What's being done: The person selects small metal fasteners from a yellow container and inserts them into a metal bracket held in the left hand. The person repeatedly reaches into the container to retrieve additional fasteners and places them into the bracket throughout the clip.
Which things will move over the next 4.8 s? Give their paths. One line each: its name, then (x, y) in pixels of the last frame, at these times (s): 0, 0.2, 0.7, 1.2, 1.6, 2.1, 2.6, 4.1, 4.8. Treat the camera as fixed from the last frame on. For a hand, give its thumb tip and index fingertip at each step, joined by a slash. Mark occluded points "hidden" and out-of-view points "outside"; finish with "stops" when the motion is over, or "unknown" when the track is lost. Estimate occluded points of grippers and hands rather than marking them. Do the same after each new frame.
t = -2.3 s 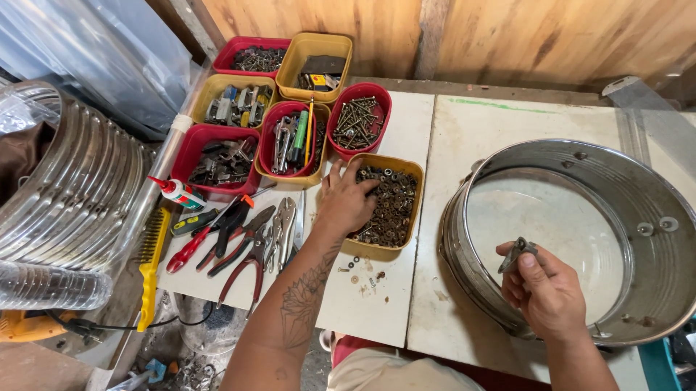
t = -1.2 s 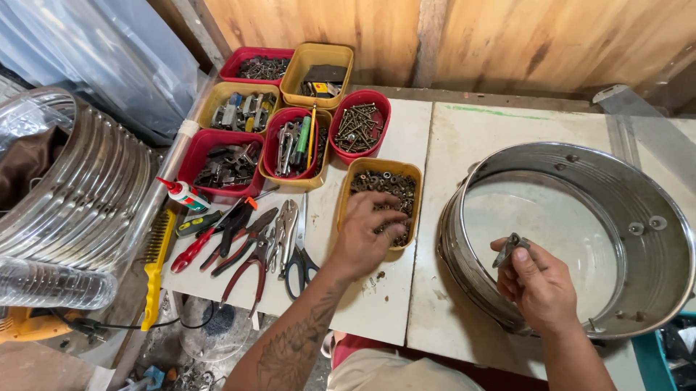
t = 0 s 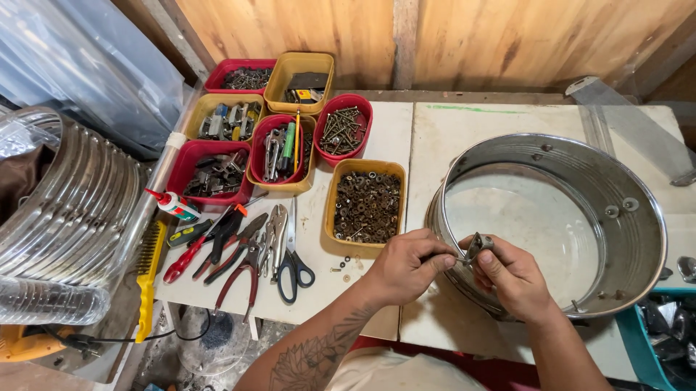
left hand: (453, 260)/(455, 255) (453, 260)/(457, 254) (453, 263)/(457, 250) (456, 268)/(462, 250) (398, 212)/(402, 198) (353, 208)/(363, 203) (340, 208)/(344, 173) (344, 220)/(368, 208) (347, 212)/(358, 214)

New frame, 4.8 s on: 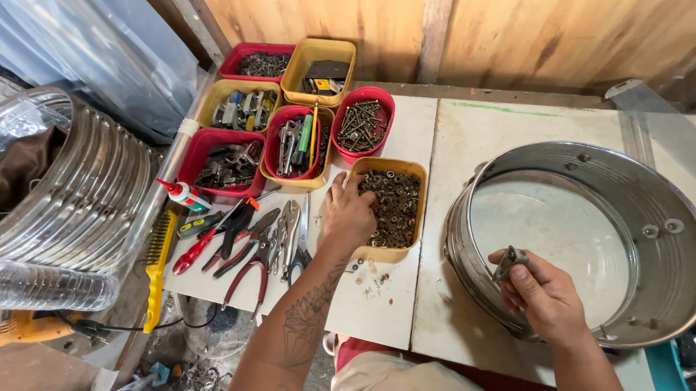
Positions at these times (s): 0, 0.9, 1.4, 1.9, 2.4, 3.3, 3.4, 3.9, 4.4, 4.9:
left hand: (365, 216)/(376, 218) (360, 212)/(370, 178) (371, 213)/(380, 197) (362, 206)/(359, 175) (361, 208)/(360, 175) (369, 211)/(379, 180) (370, 214)/(379, 183) (367, 207)/(373, 184) (386, 182)/(378, 179) (391, 164)/(385, 167)

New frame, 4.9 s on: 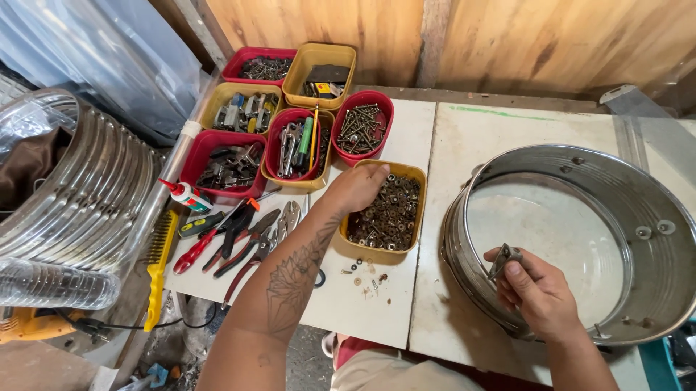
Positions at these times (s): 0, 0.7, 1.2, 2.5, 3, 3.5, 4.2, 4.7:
small metal screw: hidden hidden hidden hidden hidden (399, 205) (455, 260) (484, 274)
left hand: (389, 164)/(384, 168) (401, 183)/(393, 186) (397, 183)/(384, 200) (363, 213)/(366, 221) (367, 218)/(373, 227) (394, 208)/(401, 201) (446, 263)/(439, 249) (475, 276)/(477, 265)

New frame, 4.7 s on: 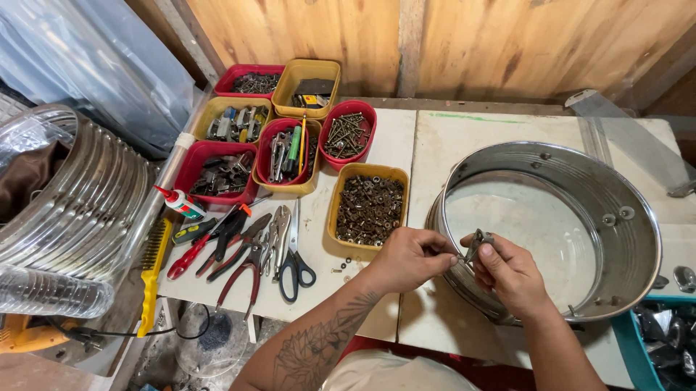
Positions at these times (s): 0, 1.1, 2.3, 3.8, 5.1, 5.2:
left hand: (452, 258)/(454, 248) (460, 265)/(459, 250) (453, 263)/(457, 251) (452, 262)/(453, 260) (455, 253)/(436, 275) (453, 251)/(430, 276)

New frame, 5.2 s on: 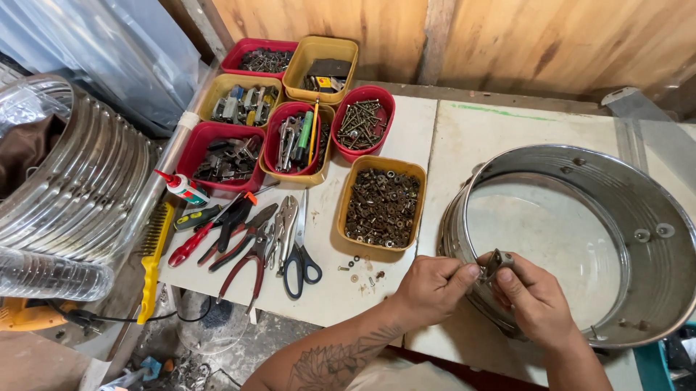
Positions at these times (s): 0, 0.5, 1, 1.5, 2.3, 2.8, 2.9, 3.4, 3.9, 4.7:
small metal screw: (482, 270) (467, 276) hidden hidden hidden hidden hidden hidden hidden hidden
left hand: (475, 269)/(447, 292) (464, 263)/(455, 288) (476, 287)/(473, 284) (387, 185)/(385, 169) (350, 221)/(363, 224) (404, 239)/(409, 232) (410, 244)/(415, 235) (364, 188)/(360, 183) (393, 188)/(383, 192) (373, 212)/(373, 197)
right hand: (502, 271)/(480, 265) (487, 280)/(474, 264) (492, 274)/(478, 261) (497, 274)/(478, 265) (496, 273)/(477, 266) (500, 274)/(480, 267) (500, 275)/(481, 268) (502, 275)/(481, 267) stops

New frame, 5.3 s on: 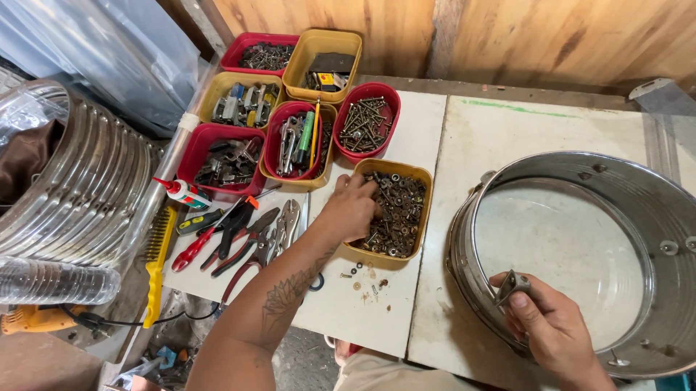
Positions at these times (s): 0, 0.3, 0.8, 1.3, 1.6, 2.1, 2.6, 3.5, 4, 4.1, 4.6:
small rusty screw: hidden hidden (404, 234) (410, 248) (411, 247) (413, 248) (417, 246) hidden hidden hidden hidden
left hand: (359, 224)/(378, 222) (374, 230)/(379, 221) (397, 240)/(401, 229) (400, 248)/(406, 238) (405, 251)/(409, 239) (411, 254)/(416, 239) (416, 252)/(418, 240) (335, 187)/(354, 190) (341, 185)/(355, 187) (341, 184)/(355, 187) (347, 190)/(358, 195)

